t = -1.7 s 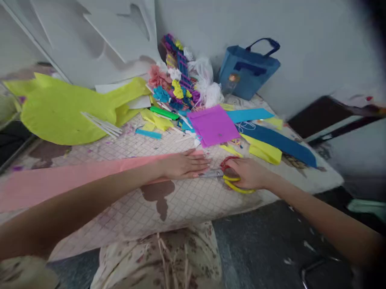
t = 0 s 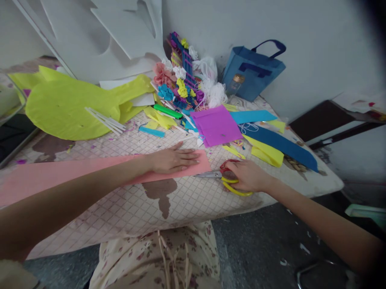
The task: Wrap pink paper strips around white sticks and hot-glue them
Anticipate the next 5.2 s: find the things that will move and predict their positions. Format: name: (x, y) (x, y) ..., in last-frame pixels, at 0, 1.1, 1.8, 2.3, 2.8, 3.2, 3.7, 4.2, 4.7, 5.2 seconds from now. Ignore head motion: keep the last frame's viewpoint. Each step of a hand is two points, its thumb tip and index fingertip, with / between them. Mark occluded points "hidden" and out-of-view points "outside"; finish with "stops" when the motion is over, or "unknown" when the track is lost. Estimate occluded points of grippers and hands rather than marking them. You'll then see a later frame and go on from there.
scissors with red and yellow handles: (222, 176) (222, 175) (218, 175) (216, 175) (214, 176) (213, 175) (210, 177) (208, 177) (213, 178) (203, 178)
right hand: (228, 183)/(228, 172) (229, 183)/(228, 172) (224, 182)/(225, 171) (222, 183)/(220, 171) (221, 183)/(222, 171) (218, 182)/(218, 169) (217, 183)/(217, 172) (215, 184)/(215, 173) (220, 186)/(219, 174) (211, 185)/(210, 174)

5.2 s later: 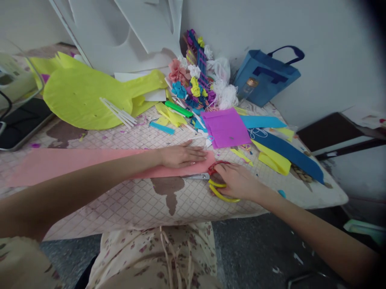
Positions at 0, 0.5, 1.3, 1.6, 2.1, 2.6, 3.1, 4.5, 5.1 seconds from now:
scissors with red and yellow handles: (210, 178) (210, 179) (207, 179) (207, 178) (210, 179) (201, 178) (202, 179) (213, 170) (214, 171)
left hand: (194, 166)/(207, 161) (195, 165)/(208, 160) (178, 167)/(194, 161) (178, 167)/(194, 161) (179, 167)/(194, 160) (179, 166)/(194, 160) (179, 167)/(194, 160) (189, 166)/(186, 171) (184, 163)/(178, 170)
right hand: (218, 186)/(218, 176) (219, 187)/(220, 177) (214, 187)/(213, 174) (213, 187)/(213, 174) (216, 187)/(215, 175) (208, 188)/(208, 173) (210, 187)/(209, 175) (219, 180)/(221, 165) (219, 182)/(222, 167)

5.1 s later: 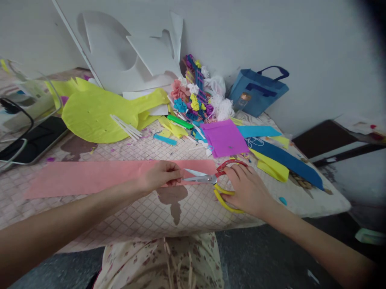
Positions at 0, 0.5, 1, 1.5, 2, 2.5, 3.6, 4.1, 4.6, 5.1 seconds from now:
scissors with red and yellow handles: (215, 180) (215, 180) (212, 182) (213, 182) (212, 182) (215, 181) (219, 196) (209, 195) (207, 193) (200, 191)
left hand: (188, 173)/(182, 180) (195, 178)/(194, 182) (192, 181)/(190, 187) (192, 179)/(192, 184) (195, 184)/(193, 185) (184, 173)/(180, 179) (171, 150)/(173, 148) (150, 176)/(167, 169) stops
right hand: (221, 190)/(223, 175) (220, 189)/(222, 175) (218, 192)/(218, 177) (218, 191)/(218, 176) (216, 192)/(217, 172) (218, 192)/(221, 171) (227, 205)/(223, 188) (216, 204)/(213, 189) (215, 202)/(212, 187) (208, 199)/(205, 185)

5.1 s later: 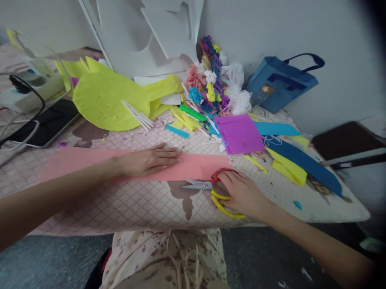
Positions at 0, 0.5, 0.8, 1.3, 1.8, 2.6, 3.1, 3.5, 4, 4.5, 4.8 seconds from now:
scissors with red and yellow handles: (212, 187) (207, 185) (207, 185) (208, 186) (203, 184) (203, 184) (198, 184) (199, 184) (191, 184) (199, 184) (199, 185)
left hand: (165, 169)/(181, 162) (175, 173)/(193, 167) (174, 173)/(192, 168) (174, 173)/(192, 168) (170, 171)/(188, 166) (170, 170)/(188, 166) (170, 170)/(187, 167) (170, 170)/(188, 166) (170, 170)/(187, 167) (176, 169)/(191, 163) (196, 160)/(196, 153)
right hand: (220, 196)/(218, 182) (217, 193)/(215, 181) (216, 193)/(216, 182) (218, 192)/(219, 182) (213, 192)/(211, 180) (212, 192)/(210, 180) (206, 193)/(206, 180) (206, 193)/(206, 180) (197, 194)/(200, 180) (208, 193)/(208, 181) (208, 195)/(209, 183)

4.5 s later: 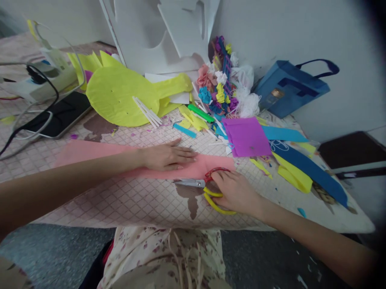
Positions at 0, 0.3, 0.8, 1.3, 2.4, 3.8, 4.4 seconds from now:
scissors with red and yellow handles: (204, 185) (204, 186) (206, 185) (228, 176) stops
long pink paper strip: (144, 163) (144, 163) (149, 162) (191, 157) (184, 159) stops
left hand: (183, 168)/(199, 163) (203, 160)/(203, 153) (221, 166)/(219, 161) (254, 154)/(255, 147) (194, 164)/(211, 159) (194, 166)/(212, 160) unknown
right hand: (213, 194)/(214, 182) (213, 196)/(215, 184) (216, 196)/(216, 183) (235, 185)/(238, 176) (233, 185)/(232, 173) stops

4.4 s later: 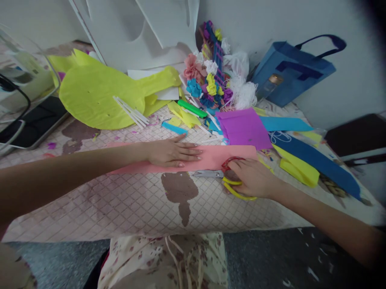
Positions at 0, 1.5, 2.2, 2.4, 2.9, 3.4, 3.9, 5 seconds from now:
scissors with red and yellow handles: (223, 175) (214, 174) (215, 175) (213, 173) (211, 174) (208, 173) (206, 175) (202, 174)
right hand: (229, 183)/(232, 172) (221, 182)/(221, 170) (223, 184)/(224, 171) (221, 182)/(221, 170) (219, 182)/(221, 171) (216, 181)/(216, 170) (215, 182)/(216, 172) (211, 181)/(210, 171)

